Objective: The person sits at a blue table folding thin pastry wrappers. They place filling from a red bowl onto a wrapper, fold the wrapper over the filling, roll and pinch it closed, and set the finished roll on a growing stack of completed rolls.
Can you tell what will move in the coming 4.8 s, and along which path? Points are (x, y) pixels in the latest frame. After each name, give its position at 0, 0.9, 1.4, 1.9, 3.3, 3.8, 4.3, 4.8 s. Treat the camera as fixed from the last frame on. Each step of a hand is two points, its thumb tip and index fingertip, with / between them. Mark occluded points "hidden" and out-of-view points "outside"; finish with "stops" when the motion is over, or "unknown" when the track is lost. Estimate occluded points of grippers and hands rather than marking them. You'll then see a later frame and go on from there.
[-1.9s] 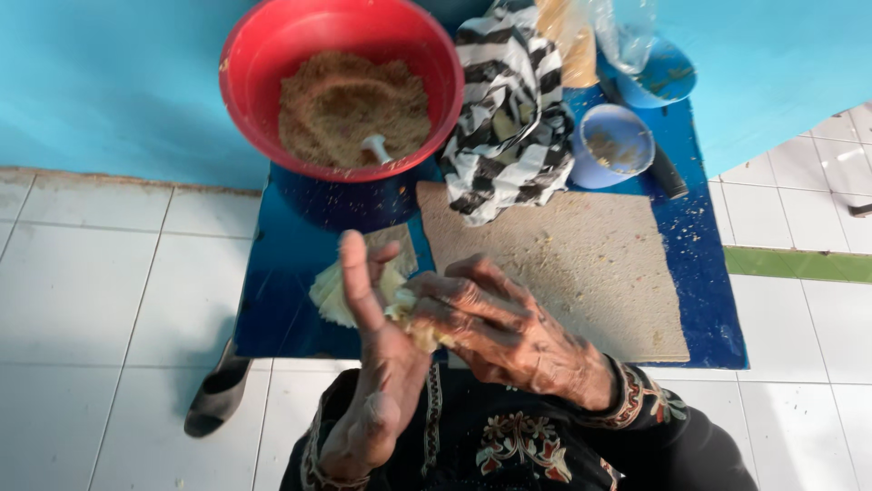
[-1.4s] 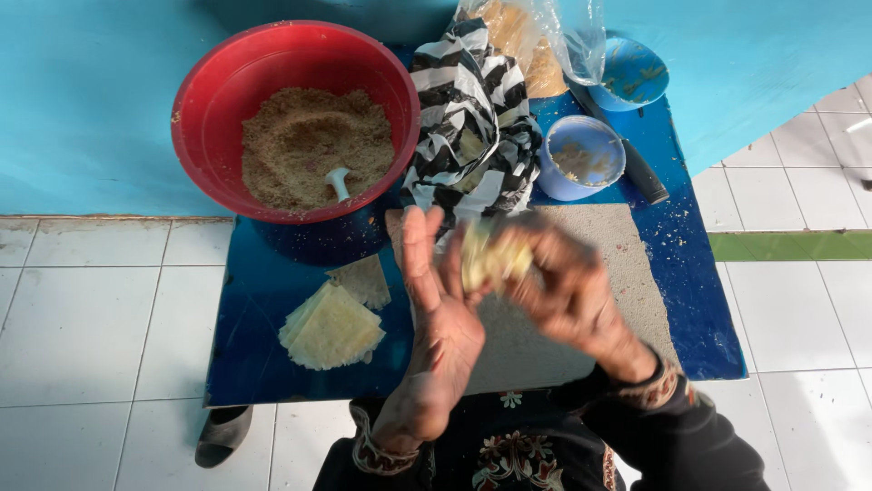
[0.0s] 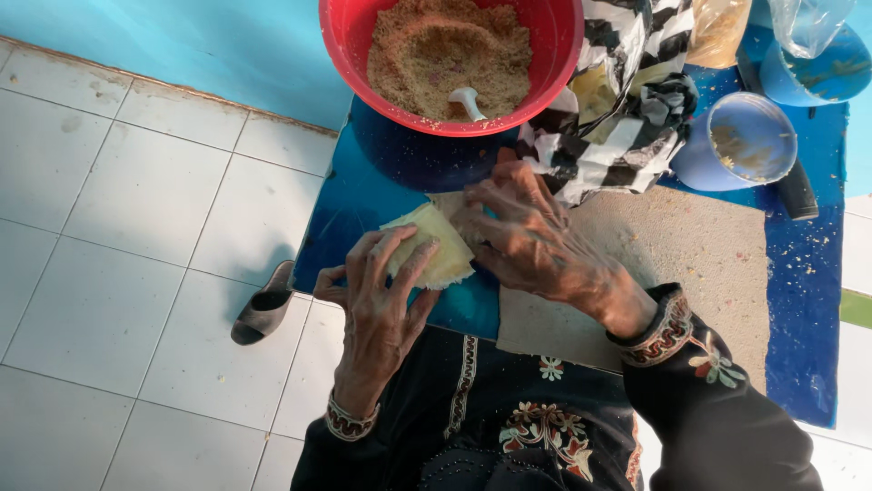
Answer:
thin pale yellow pastry wrapper: (431, 245) (429, 251) (489, 260) (606, 323) (636, 294) stops
left hand: (447, 287)/(435, 241) (435, 274)/(400, 233) (470, 278)/(454, 256) (584, 310)/(591, 280) (597, 327)/(605, 298) (601, 336)/(612, 296) (602, 340)/(612, 296) (606, 344)/(612, 292)
right hand: (483, 243)/(465, 219) (461, 247)/(449, 239) (511, 263)/(501, 249) (634, 347)/(645, 326) (707, 211)/(722, 177) (710, 203)/(714, 161) (705, 212)/(717, 180) (703, 219)/(748, 177)

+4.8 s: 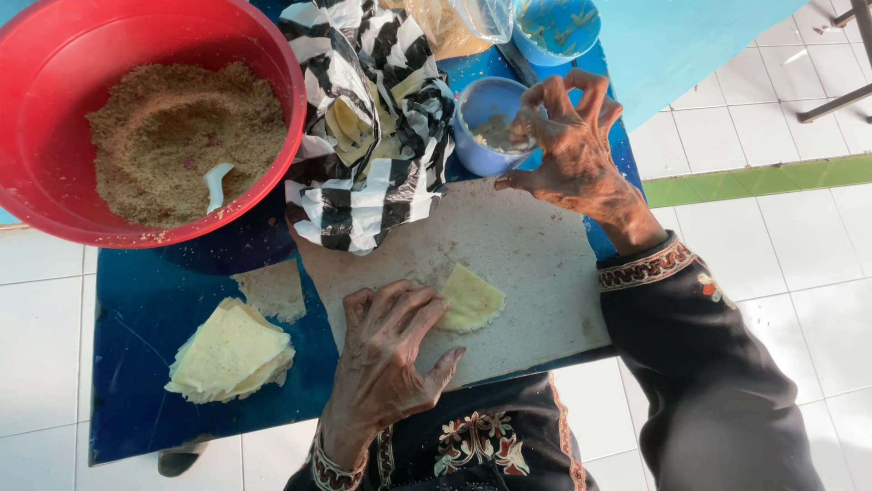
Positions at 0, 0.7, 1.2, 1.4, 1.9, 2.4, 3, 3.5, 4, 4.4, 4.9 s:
thin pale yellow pastry wrapper: (467, 299) (464, 313) (466, 315) (458, 316) (464, 314) (455, 285) hidden hidden (441, 289) (447, 319) (458, 326)
small white plastic spoon: (215, 185) (215, 185) (215, 185) (215, 185) (215, 185) (215, 185) (196, 127) (191, 127) (201, 119) (443, 252) (477, 310)
left hand: (456, 358)/(442, 306) (443, 350)/(440, 326) (440, 350)/(440, 332) (440, 353)/(438, 333) (438, 349)/(438, 332) (431, 312)/(427, 301) (421, 308)/(417, 284) (420, 325)/(421, 296) (418, 316)/(415, 294) (418, 342)/(424, 321) (431, 363)/(421, 337)
right hand: (508, 196)/(520, 148) (490, 306)/(464, 280) (505, 324)/(473, 300) (480, 317)/(447, 292) (511, 334)/(490, 317) (276, 161)/(255, 111) (223, 121)/(225, 126) (226, 131)/(198, 109) (232, 88)/(214, 82) (474, 257)/(449, 229) (520, 324)/(501, 311)

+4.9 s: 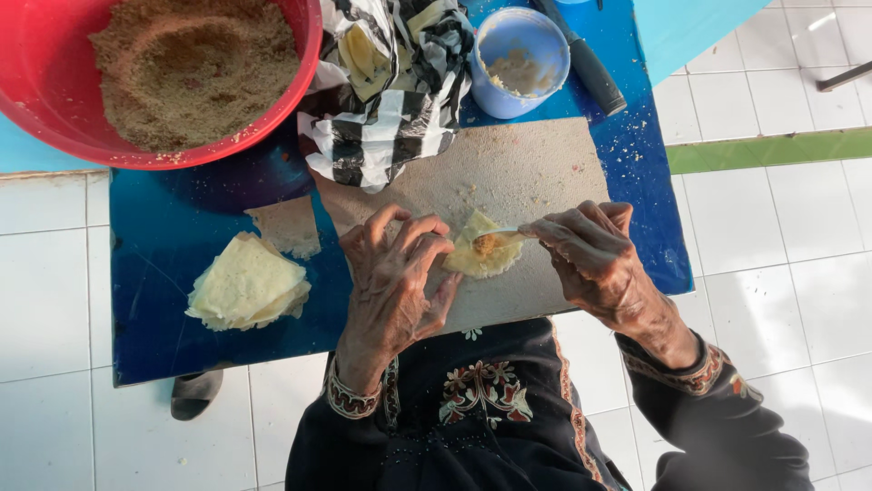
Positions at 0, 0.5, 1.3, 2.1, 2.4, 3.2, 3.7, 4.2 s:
small white plastic spoon: (501, 236) (496, 244) (496, 258) (235, 125) (260, 98) stops
left hand: (456, 284)/(448, 256) (454, 285)/(447, 259) (453, 288)/(445, 260) (452, 272)/(447, 251) (451, 279)/(444, 259) (461, 280)/(452, 274) (462, 285)/(452, 277) (484, 278)/(482, 266)
right hand: (546, 246)/(529, 229) (553, 257)/(527, 240) (545, 269)/(526, 258) (319, 149)/(237, 90) (507, 228)/(505, 211) (523, 265)/(525, 253) (513, 278)/(510, 258) (497, 279)/(506, 255)

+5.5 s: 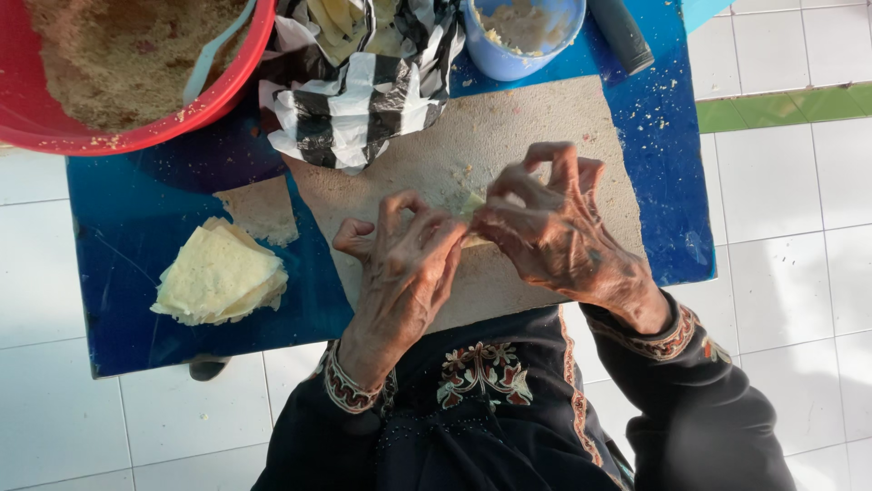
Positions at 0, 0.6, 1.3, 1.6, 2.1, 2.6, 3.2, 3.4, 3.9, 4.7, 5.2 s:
thin pale yellow pastry wrapper: (470, 221) (474, 220) (472, 213) (474, 209) (469, 195) (472, 185) (464, 170) (456, 177) (262, 147) (280, 161) (280, 161)
thin pale yellow pastry wrapper: (260, 210) (260, 210) (260, 210) (260, 210) (260, 210) (260, 210) (260, 210) (260, 210) (260, 210) (270, 210) (334, 292)
left hand: (464, 246)/(463, 230) (467, 251)/(466, 226) (455, 236)/(463, 222) (452, 234)/(467, 220) (449, 225)/(456, 188) (436, 228)/(450, 178) (442, 215)/(435, 163) (428, 253)/(417, 213) (256, 294)/(150, 290) (246, 281)/(159, 270) (328, 303)/(258, 261)
right hand: (480, 241)/(482, 223) (484, 241)/(480, 217) (489, 239)/(488, 213) (486, 241)/(487, 212) (465, 235)/(478, 195) (471, 216)/(471, 146) (473, 193)/(469, 153) (469, 193)/(458, 165) (278, 166)/(260, 150) (289, 193)/(281, 175) (359, 271)/(340, 251)

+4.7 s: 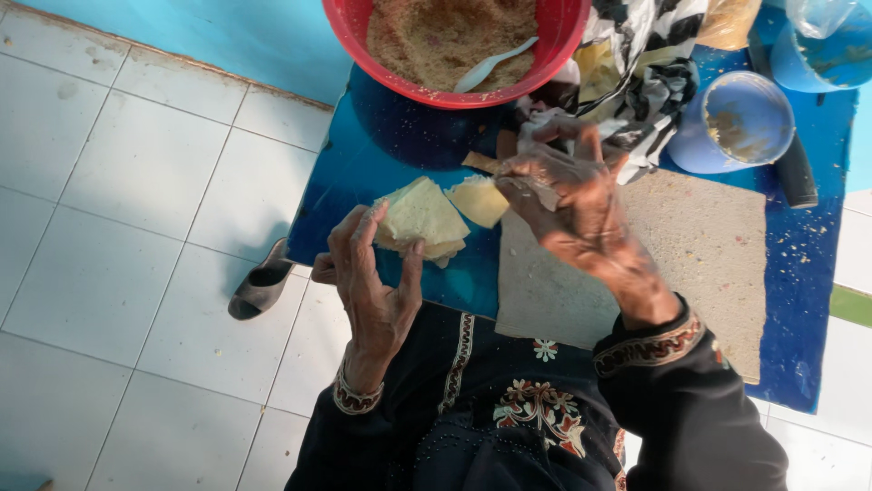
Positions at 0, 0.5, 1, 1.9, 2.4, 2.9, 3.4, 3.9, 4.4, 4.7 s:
thin pale yellow pastry wrapper: (480, 200) (523, 281) (591, 315) (617, 283) (617, 281) (618, 280) (622, 288) (619, 303) (610, 298) (609, 300)
left hand: (425, 246)/(380, 209) (511, 288)/(484, 232) (584, 326)/(569, 288) (607, 317)/(605, 291) (608, 320)/(604, 292) (608, 321)/(603, 291) (607, 328)/(600, 287) (590, 322)/(597, 303) (580, 323)/(589, 309) (581, 325)/(587, 312)
right hand: (498, 194)/(502, 179) (545, 274)/(534, 253) (609, 334)/(602, 312) (699, 194)/(720, 170) (698, 211)/(713, 136) (692, 211)/(719, 183) (693, 265)/(744, 220) (627, 315)/(619, 279) (624, 315)/(616, 277) (634, 333)/(616, 299)

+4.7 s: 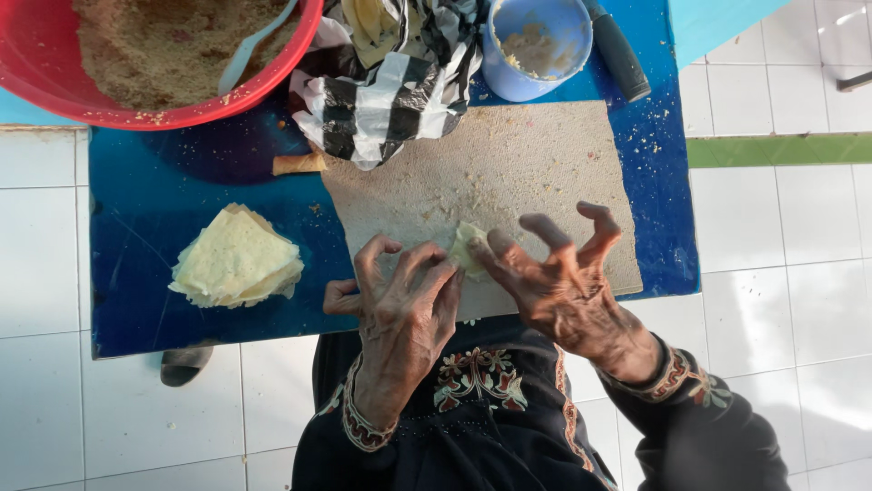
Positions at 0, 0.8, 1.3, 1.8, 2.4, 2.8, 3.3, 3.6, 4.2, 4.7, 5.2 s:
thin pale yellow pastry wrapper: (470, 250) (474, 252) (471, 231) (463, 225) (454, 218) (448, 214) (471, 255) (473, 253) (475, 253) (472, 260) (465, 268)
small white plastic spoon: (251, 49) (251, 49) (251, 49) (243, 28) (219, 1) outside (489, 219) (489, 244) (489, 255) (446, 183) (271, 99)
left hand: (455, 283)/(453, 270) (454, 284)/(453, 275) (451, 256)/(447, 251) (444, 244)/(441, 231) (445, 244)/(445, 232) (438, 246)/(434, 235) (440, 270)/(437, 255) (450, 280)/(440, 254) (451, 282)/(441, 255) (457, 291)/(436, 266) (454, 291)/(440, 272)
right hand: (507, 272)/(476, 247) (510, 263)/(489, 252) (359, 61)/(325, 7) (281, 27)/(266, 11) outside outside (517, 212)/(510, 195) (526, 246)/(516, 227) (530, 271)/(515, 257) (481, 184)/(480, 174) (337, 126)/(313, 85)

